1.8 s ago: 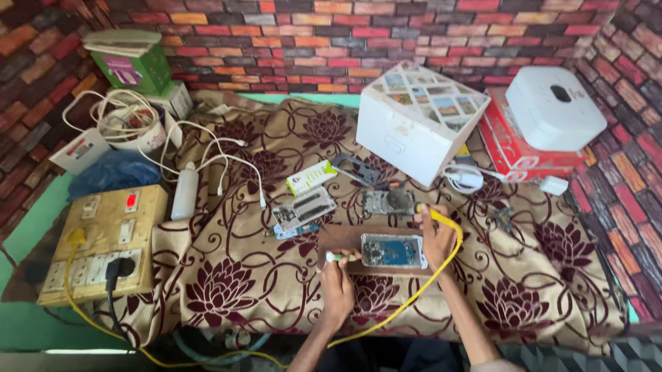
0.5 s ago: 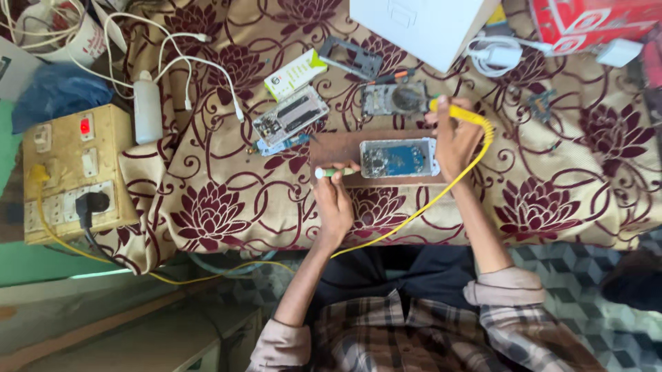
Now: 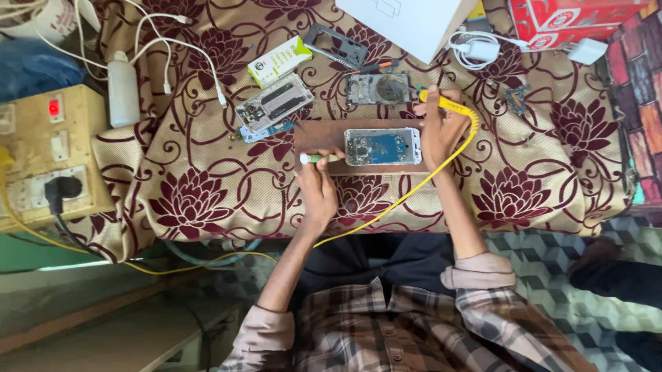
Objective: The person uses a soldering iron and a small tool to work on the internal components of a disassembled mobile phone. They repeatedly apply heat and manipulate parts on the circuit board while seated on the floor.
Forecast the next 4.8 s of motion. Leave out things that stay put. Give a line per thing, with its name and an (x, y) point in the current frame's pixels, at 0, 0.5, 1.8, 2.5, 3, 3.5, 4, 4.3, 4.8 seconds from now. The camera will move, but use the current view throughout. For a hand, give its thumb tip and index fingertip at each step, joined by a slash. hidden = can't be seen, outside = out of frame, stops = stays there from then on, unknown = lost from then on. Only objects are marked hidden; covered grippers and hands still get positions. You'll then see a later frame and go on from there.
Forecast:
yellow soldering iron: (432, 99) (440, 131) (433, 163) (437, 154) (433, 152) stops
right hand: (431, 91)/(426, 99) (459, 134)/(444, 124) (446, 158)/(433, 155) (444, 149)/(431, 148) (438, 149)/(428, 147) (437, 150)/(427, 150) (442, 150)/(427, 150) (441, 150)/(426, 149) (437, 147)/(426, 145)

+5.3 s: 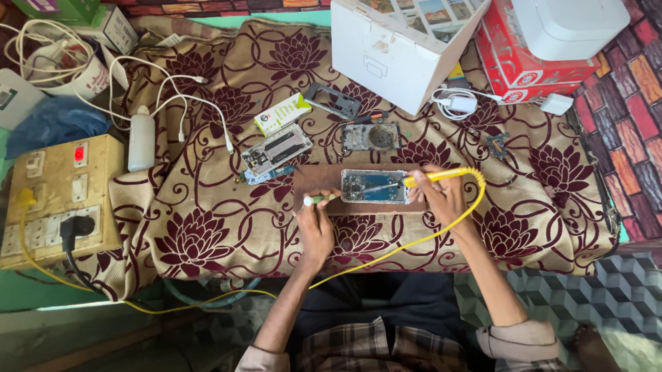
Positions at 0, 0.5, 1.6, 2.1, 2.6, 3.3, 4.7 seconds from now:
yellow soldering iron: (414, 181) (431, 197) (420, 196) (422, 194) (420, 192) (417, 187) (422, 195)
right hand: (418, 174)/(410, 179) (446, 189)/(432, 195) (430, 189)/(416, 192) (433, 186)/(418, 190) (431, 186)/(417, 189) (418, 182)/(413, 186) (426, 185)/(418, 196)

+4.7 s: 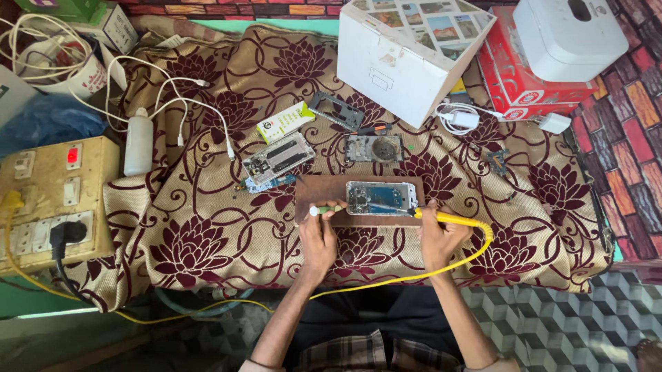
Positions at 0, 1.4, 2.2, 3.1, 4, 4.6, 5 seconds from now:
yellow soldering iron: (424, 214) (440, 180) (427, 167) (439, 173) (424, 217) (426, 213) (420, 191)
right hand: (428, 204)/(420, 215) (445, 178)/(434, 177) (429, 160)/(419, 164) (445, 173)/(430, 172) (434, 212)/(420, 213) (432, 208)/(424, 212) (422, 182)/(417, 187)

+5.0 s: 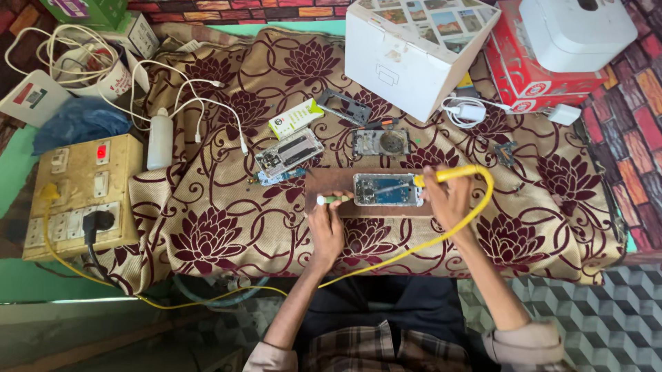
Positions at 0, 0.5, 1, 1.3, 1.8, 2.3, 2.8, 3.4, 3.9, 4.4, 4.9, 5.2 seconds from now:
yellow soldering iron: (425, 180) (413, 161) (440, 189) (435, 198) (431, 204) (432, 203) (421, 185) (432, 202) (426, 196) (424, 187) (422, 172) (420, 176)
right hand: (428, 171)/(423, 177) (409, 154)/(410, 160) (445, 182)/(436, 192) (443, 196)/(430, 198) (437, 198)/(428, 200) (438, 198)/(428, 203) (426, 179)/(421, 189) (440, 198)/(429, 202) (431, 188)/(428, 199) (423, 178)/(426, 194) (420, 170)/(421, 177) (419, 171)/(420, 180)

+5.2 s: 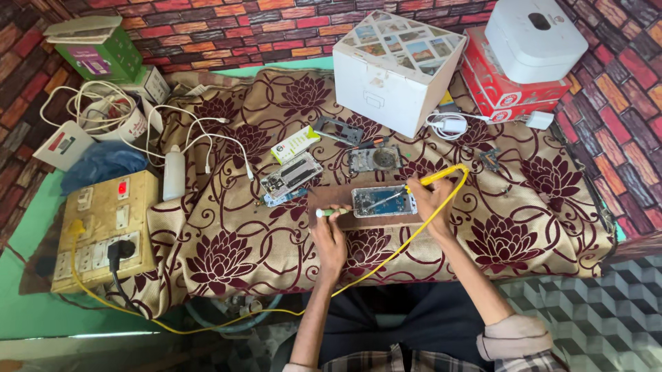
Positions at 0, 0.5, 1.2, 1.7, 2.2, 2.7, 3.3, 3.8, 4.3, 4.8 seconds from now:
yellow soldering iron: (415, 185) (433, 199) (425, 210) (422, 208) (428, 211) (426, 208) (414, 200) (391, 172) (396, 175) (411, 177)
right hand: (413, 181)/(415, 189) (441, 192)/(429, 203) (430, 203)/(425, 209) (428, 201)/(422, 207) (435, 202)/(428, 209) (432, 202)/(426, 210) (415, 195)/(417, 202) (379, 176)/(391, 174) (385, 175)/(398, 179) (398, 180)/(410, 190)

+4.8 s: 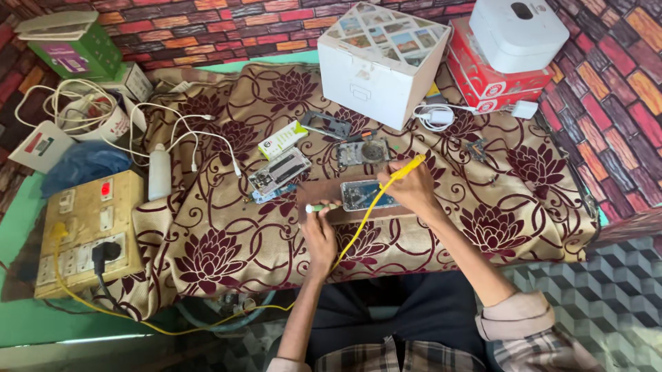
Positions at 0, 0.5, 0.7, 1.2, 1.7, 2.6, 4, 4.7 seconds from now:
yellow soldering iron: (397, 175) (405, 201) (434, 214) (418, 200) (405, 207) stops
right hand: (384, 178)/(396, 188) (403, 192)/(405, 199) (435, 200)/(432, 212) (423, 199)/(419, 196) (407, 206)/(406, 202) (410, 205)/(409, 208) (414, 206)/(414, 211) (413, 203)/(414, 209)

